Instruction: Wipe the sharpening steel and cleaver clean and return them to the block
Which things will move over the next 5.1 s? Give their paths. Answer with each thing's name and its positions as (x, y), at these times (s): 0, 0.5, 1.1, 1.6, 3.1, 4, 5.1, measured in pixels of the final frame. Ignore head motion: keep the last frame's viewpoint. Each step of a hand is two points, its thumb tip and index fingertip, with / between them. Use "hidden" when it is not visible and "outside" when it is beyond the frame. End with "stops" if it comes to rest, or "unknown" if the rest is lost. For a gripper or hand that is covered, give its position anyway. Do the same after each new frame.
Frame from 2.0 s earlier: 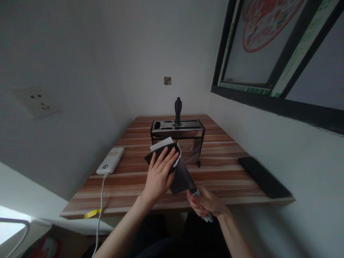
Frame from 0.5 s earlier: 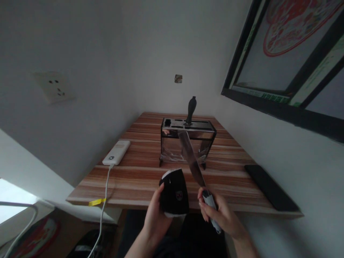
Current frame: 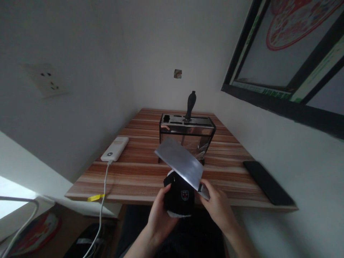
steel cleaver with patterned handle: (184, 165) (179, 161) (174, 161) (175, 161) (186, 169) hidden (178, 167)
black cloth with white edge: (180, 194) (184, 186) (190, 177) (192, 177) (168, 162) (193, 176) (152, 155)
right hand: (200, 193)/(196, 183) (196, 182)/(196, 179) (203, 187)/(197, 184) (206, 188)/(199, 185) (199, 186)/(197, 184) unknown

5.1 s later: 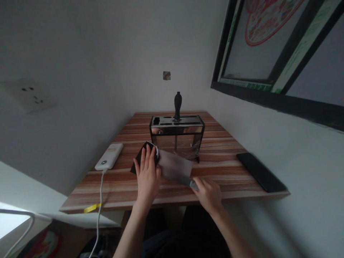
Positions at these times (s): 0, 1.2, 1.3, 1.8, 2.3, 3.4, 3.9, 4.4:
steel cleaver with patterned handle: (173, 167) (169, 164) (169, 164) (167, 161) (176, 168) (162, 159) (170, 166) (166, 162)
black cloth with white edge: (145, 158) (185, 173) (186, 173) (180, 168) (154, 160) (174, 167) (187, 175) (180, 169)
left hand: (156, 166)/(156, 148) (192, 190)/(200, 171) (192, 190)/(201, 171) (187, 183)/(194, 164) (165, 168)/(166, 151) (183, 179)/(188, 163) (193, 190)/(202, 172) (189, 183)/(195, 166)
right hand: (194, 183)/(193, 181) (201, 183)/(196, 183) (201, 183)/(196, 183) (196, 182)/(194, 182) (194, 183)/(193, 181) (195, 184)/(194, 182) (201, 185)/(196, 187) (198, 182)/(194, 182)

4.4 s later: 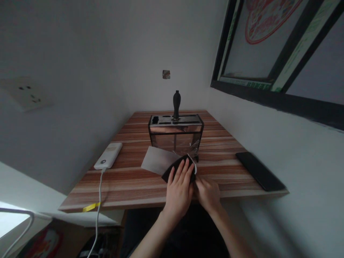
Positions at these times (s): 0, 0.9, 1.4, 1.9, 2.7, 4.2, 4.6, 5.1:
steel cleaver with patterned handle: (166, 161) (172, 167) (183, 169) (168, 165) (179, 168) (168, 164) (161, 158) (172, 166)
black cloth with white edge: (179, 168) (145, 158) (163, 165) (185, 174) (159, 161) (184, 173) (172, 165) (147, 158)
left hand: (188, 182)/(194, 165) (154, 163)/(153, 148) (173, 175)/(176, 159) (192, 189)/(200, 172) (169, 169)/(172, 153) (192, 188)/(199, 170) (181, 177)/(186, 160) (158, 163)/(159, 148)

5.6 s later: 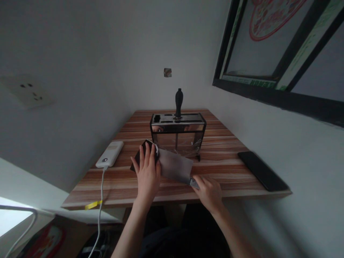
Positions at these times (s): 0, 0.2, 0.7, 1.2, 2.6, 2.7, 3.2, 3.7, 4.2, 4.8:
steel cleaver with patterned handle: (174, 166) (175, 166) (168, 164) (167, 160) (161, 157) (165, 159) (170, 163) (165, 160) (177, 168) (173, 166)
black cloth with white edge: (145, 156) (151, 159) (184, 173) (180, 168) (171, 164) (178, 167) (186, 172) (178, 167) (156, 159) (136, 158)
left hand: (156, 161)/(154, 146) (163, 166)/(163, 150) (193, 186)/(199, 169) (189, 181)/(195, 164) (181, 175)/(184, 158) (187, 180)/(192, 162) (193, 187)/(201, 168) (186, 180)/(193, 162) (166, 168)/(168, 152) (136, 164)/(135, 150)

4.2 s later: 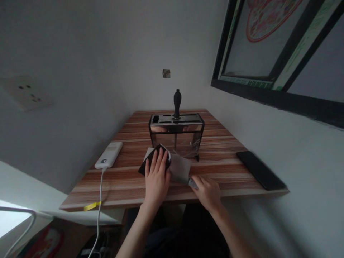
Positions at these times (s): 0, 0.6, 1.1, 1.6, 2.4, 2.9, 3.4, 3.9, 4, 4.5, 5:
steel cleaver with patterned handle: (176, 168) (172, 166) (174, 165) (187, 158) (240, 97) (214, 62) (196, 65) (192, 77) (192, 78) (187, 93) (187, 110)
black cloth with white edge: (155, 160) (135, 159) (151, 175) (173, 176) (180, 179) stops
left hand: (165, 168)/(167, 152) (135, 164)/(134, 150) (151, 172)/(154, 163) (179, 186)/(189, 176) (166, 168)/(178, 161) (153, 140)/(148, 128) (155, 144)/(154, 132) stops
right hand: (194, 183)/(192, 180) (193, 180)/(192, 180) (194, 179)/(193, 179) (205, 176)/(204, 172) (258, 117)/(262, 128) (243, 64)/(251, 52) (212, 53)/(221, 45) (203, 57)/(211, 55) (204, 60)/(212, 57) (197, 85)/(200, 78) (195, 108)/(196, 101)

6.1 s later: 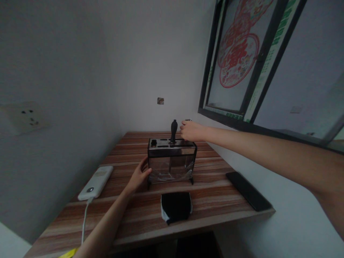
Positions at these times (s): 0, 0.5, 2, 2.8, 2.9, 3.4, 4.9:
steel cleaver with patterned handle: (181, 160) (187, 154) stops
metal knife block with black frame: (171, 160) (171, 160) (172, 161) (176, 157) (180, 155) (198, 154) (202, 156)
left hand: (151, 168)/(150, 156) (151, 168)/(149, 156) (150, 162)/(152, 148) (157, 158)/(156, 143) (160, 156)/(159, 142) (181, 153)/(178, 142) (163, 176)/(164, 173)
right hand: (184, 138)/(187, 138) (185, 129)/(185, 130) (194, 161)/(188, 146) (197, 156)/(193, 142) (201, 154)/(196, 141) (218, 151)/(212, 142) (222, 166)/(220, 165)

